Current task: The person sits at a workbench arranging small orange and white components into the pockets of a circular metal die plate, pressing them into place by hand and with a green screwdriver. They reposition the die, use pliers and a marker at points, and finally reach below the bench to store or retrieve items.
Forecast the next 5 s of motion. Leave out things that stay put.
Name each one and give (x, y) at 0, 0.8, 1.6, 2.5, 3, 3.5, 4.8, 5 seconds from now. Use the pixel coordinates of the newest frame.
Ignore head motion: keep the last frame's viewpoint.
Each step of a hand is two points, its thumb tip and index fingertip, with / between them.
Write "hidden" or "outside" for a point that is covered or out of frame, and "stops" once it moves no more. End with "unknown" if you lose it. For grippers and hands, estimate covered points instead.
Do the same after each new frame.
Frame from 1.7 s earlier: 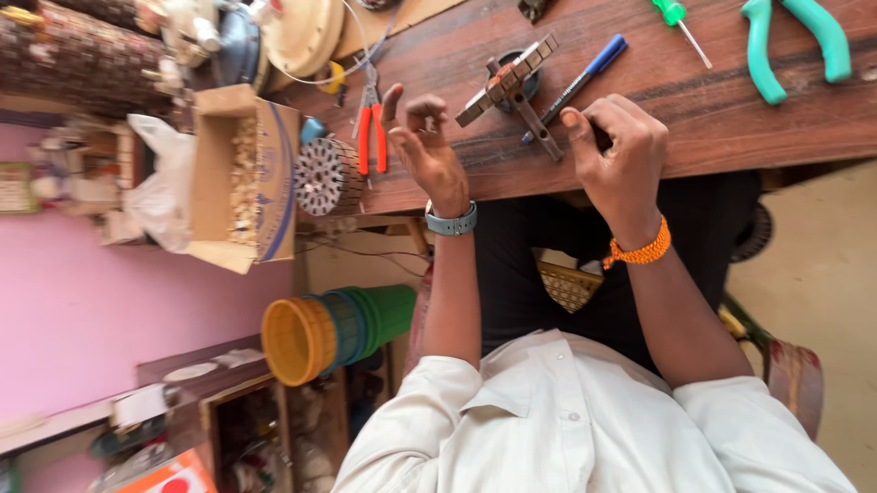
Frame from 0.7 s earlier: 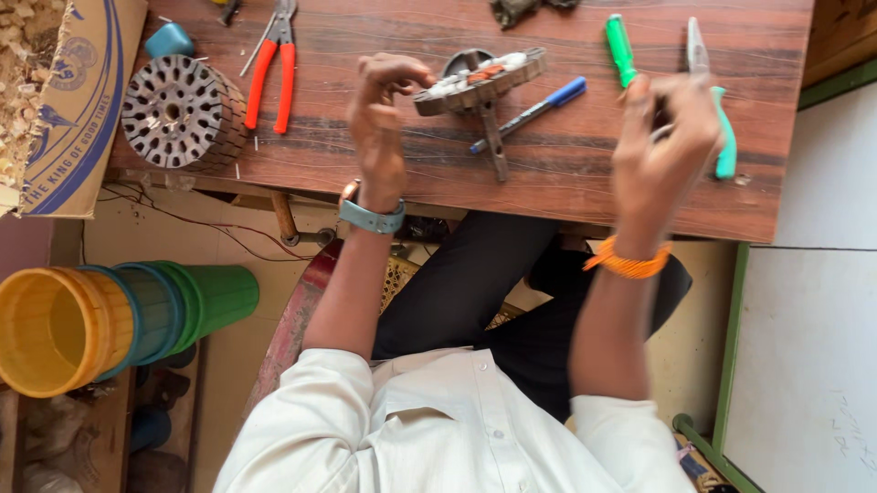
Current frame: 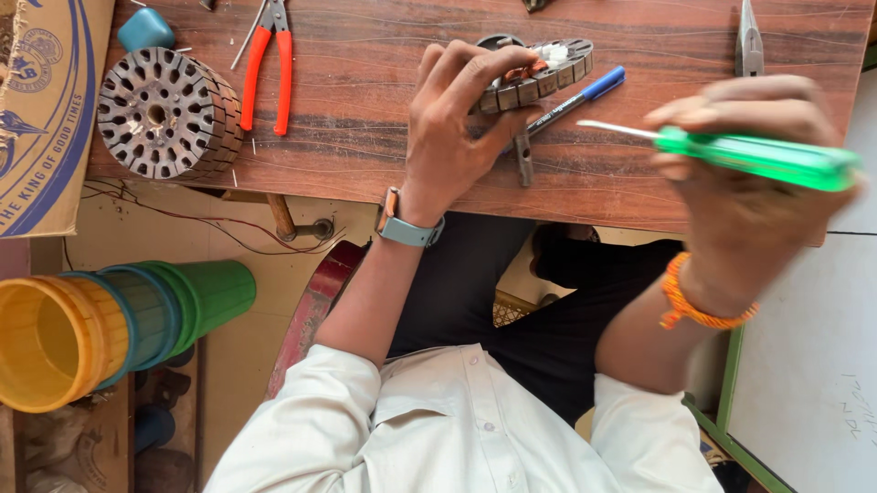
green screwdriver: (719, 151) (645, 122) (602, 157) (643, 119) (741, 108) (643, 74) stops
left hand: (534, 108)/(525, 53) (541, 113)/(539, 54) (560, 97)/(553, 35) (548, 97)/(546, 35) (546, 115)/(531, 27) (509, 96)/(507, 11) (541, 85)/(546, 34) (541, 86)/(548, 44)
right hand: (650, 136)/(695, 107) (583, 123)/(627, 85) (561, 153)/(605, 122) (613, 110)/(636, 90) (687, 100)/(703, 94) (583, 106)/(594, 99) (579, 131)/(573, 137) (544, 131)/(563, 108)

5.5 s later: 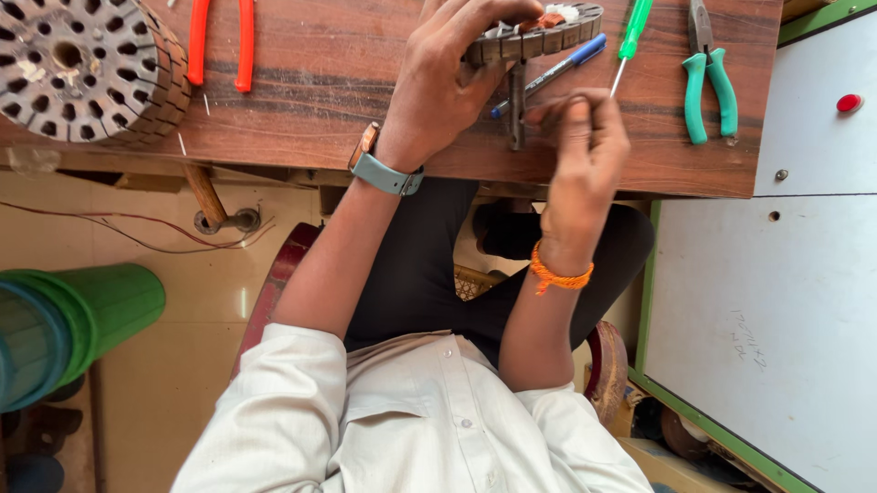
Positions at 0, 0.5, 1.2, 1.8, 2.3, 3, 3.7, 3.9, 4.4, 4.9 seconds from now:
thin copper wire: hidden hidden hidden hidden hidden (527, 41) (529, 47) (531, 48) (524, 116) hidden
left hand: (512, 51)/(526, 9) (512, 58)/(527, 12) (538, 82)/(528, 8) (519, 53)/(532, 9) (537, 72)/outside (518, 11)/outside (522, 9)/outside (526, 10)/outside (537, 43)/outside (517, 51)/(525, 5)
right hand: (567, 94)/(548, 101) (500, 92)/(504, 87) (568, 132)/(559, 140) (605, 49)/(585, 23) outside (538, 70)/(539, 75) (545, 92)/(533, 97) (545, 97)/(533, 104) (526, 147)/(524, 142) (587, 138)/(580, 139)

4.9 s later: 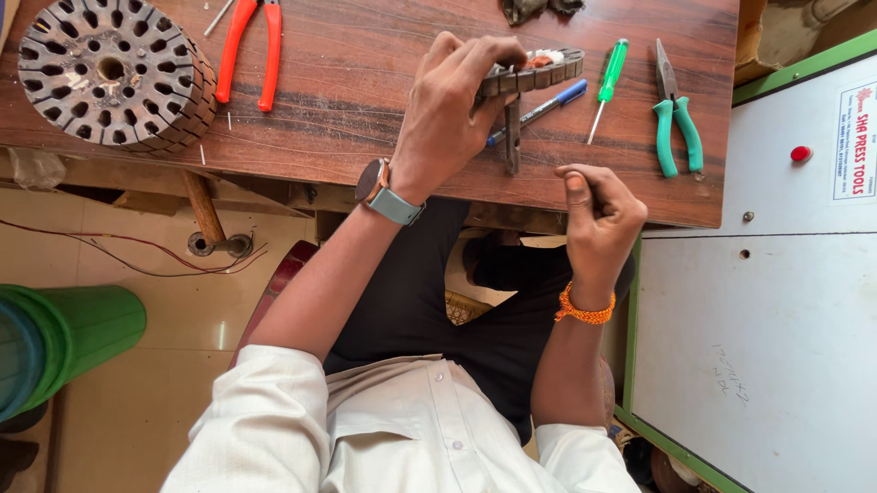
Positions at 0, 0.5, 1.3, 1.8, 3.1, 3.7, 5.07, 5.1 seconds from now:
green screwdriver: (607, 88) (607, 88) (607, 88) (602, 104) (589, 119) (575, 99) (592, 96) (591, 96)
slotted metal disc on shaft with copper coils: (523, 71) (516, 124) (508, 150) (509, 138) (522, 143) (522, 138) stops
left hand: (509, 92)/(517, 53) (486, 152)/(504, 106) (481, 207)/(510, 129) (493, 190)/(505, 103) (511, 195)/(522, 129) (507, 178)/(540, 131) (497, 172)/(527, 124) (497, 171)/(527, 123)
right hand: (572, 171)/(565, 173) (573, 209)/(566, 214) (605, 114)/(645, 81) (599, 148)/(615, 110) (590, 194)/(639, 167) (568, 174)/(603, 150) (571, 141)/(597, 128) (567, 140)/(593, 127)

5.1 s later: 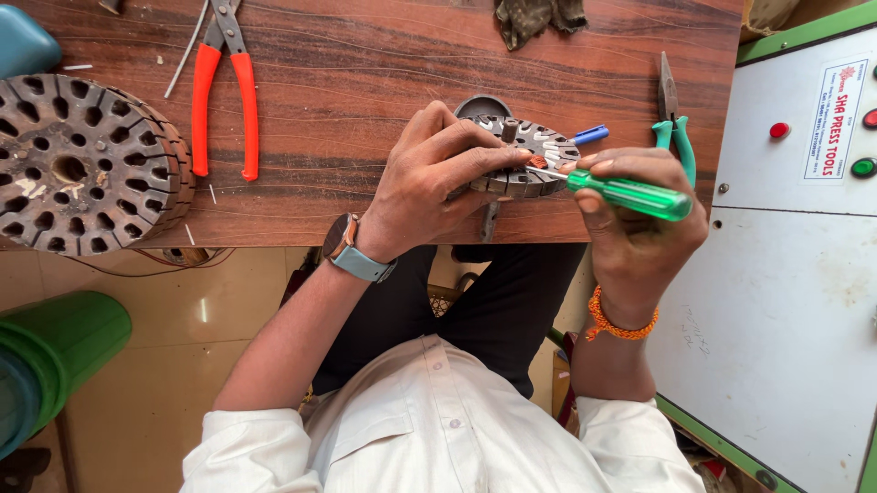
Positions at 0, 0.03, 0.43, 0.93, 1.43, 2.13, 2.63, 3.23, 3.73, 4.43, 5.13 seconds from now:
green screwdriver: (610, 190) (608, 192) (545, 201) (608, 152) (637, 155) stops
slotted metal disc on shaft with copper coils: (514, 156) (514, 155) (518, 146) (511, 147) (500, 129) (491, 128) (486, 121) (491, 123) (505, 121) stops
blue capped marker pen: (581, 138) (581, 138) (581, 138) (572, 128) (535, 150) stops
left hand: (493, 188)/(526, 152) (492, 187)/(525, 151) (502, 185)/(530, 146) (488, 187)/(513, 136) (462, 158)/(493, 119) (437, 175)/(462, 112) (472, 149)/(482, 106) (474, 143)/(483, 110) (485, 135)/(500, 105) (492, 140)/(503, 107) (492, 142)/(500, 105)
right hand: (575, 185)/(600, 169) (571, 186)/(597, 169) (524, 180)/(554, 160) (613, 138)/(630, 133) (473, 173)/(501, 153) (451, 167)/(444, 148) (495, 167)/(480, 179) (492, 171)/(487, 171) (562, 175)/(566, 167) (573, 141)/(573, 138) (535, 55)/(531, 51)

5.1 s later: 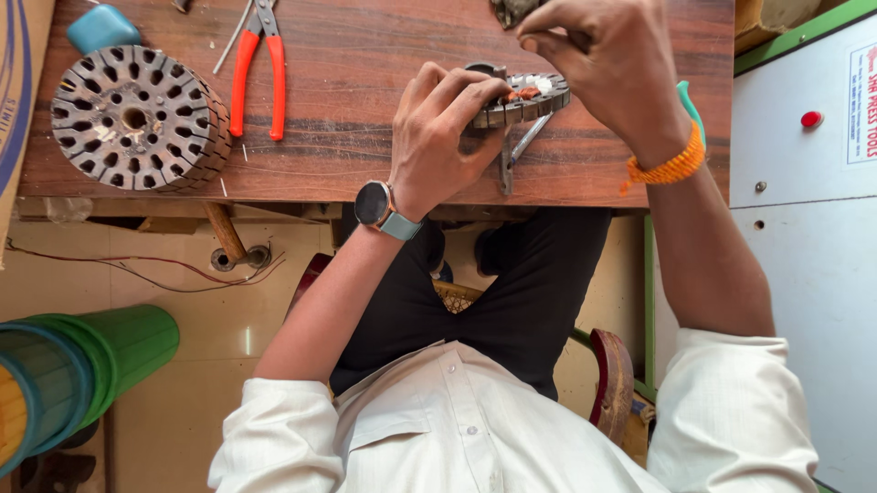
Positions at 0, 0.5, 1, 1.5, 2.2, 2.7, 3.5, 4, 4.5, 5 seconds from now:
slotted metal disc on shaft with copper coils: (514, 100) (515, 101) (525, 94) (524, 89) (525, 89) (527, 88) (527, 91) (526, 94) (528, 95) (534, 90)
thin copper wire: hidden (520, 63) (523, 103) (531, 101) (531, 117) hidden hidden hidden hidden (536, 95)
left hand: (501, 128)/(504, 87) (514, 75)/outside (516, 91)/outside (516, 85)/outside (516, 80)/(518, 39) (520, 88)/(519, 49) (508, 118)/(515, 78) (506, 121)/(508, 87) (520, 73)/outside (529, 75)/outside
right hand: (531, 35)/(528, 30) (507, 41)/(516, 22) (533, 120)/(541, 108) (545, 111)/(554, 110) (537, 130)/(551, 129) (533, 161)/(534, 159) (564, 89)/(569, 88) (536, 25)/(553, 17) (527, 34)/(545, 27) (543, 102)/(551, 93)

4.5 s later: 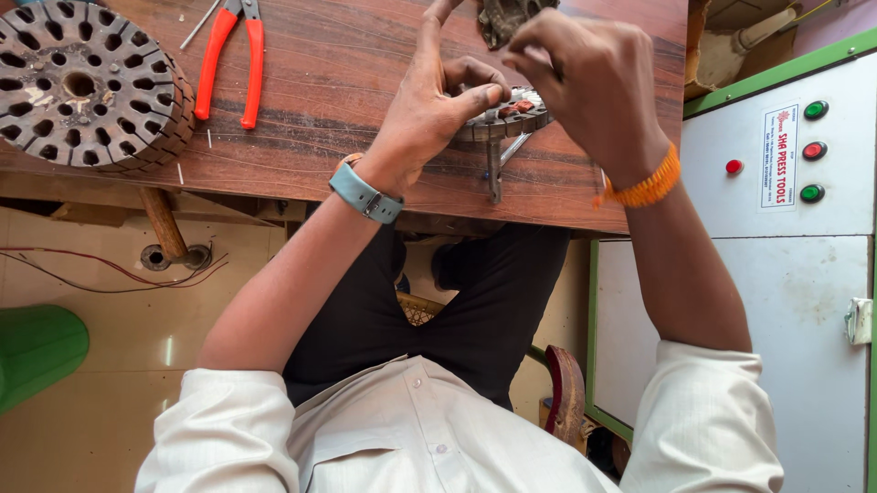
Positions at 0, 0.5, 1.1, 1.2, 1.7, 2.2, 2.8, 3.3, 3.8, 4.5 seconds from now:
slotted metal disc on shaft with copper coils: (502, 115) (510, 111) (519, 105) (520, 105) (517, 108) (511, 108) (516, 113) (521, 115) (518, 110) (514, 109)
left hand: (497, 93)/outside (505, 96)/outside (519, 91)/(517, 59) (518, 87)/(516, 59) (504, 129)/(510, 89) (500, 131)/(502, 95) (497, 138)/(512, 107) (531, 82)/outside (508, 103)/(515, 44) (521, 134)/(511, 82)
right hand: (509, 57)/(526, 53) (519, 123)/(527, 115) (532, 144)/(540, 142) (520, 167)/(524, 168) (592, 156)/(600, 155) (561, 89)/(568, 93) (523, 59)/(531, 55) (504, 31)/(513, 25) (526, 129)/(535, 121) (534, 170)/(532, 169)

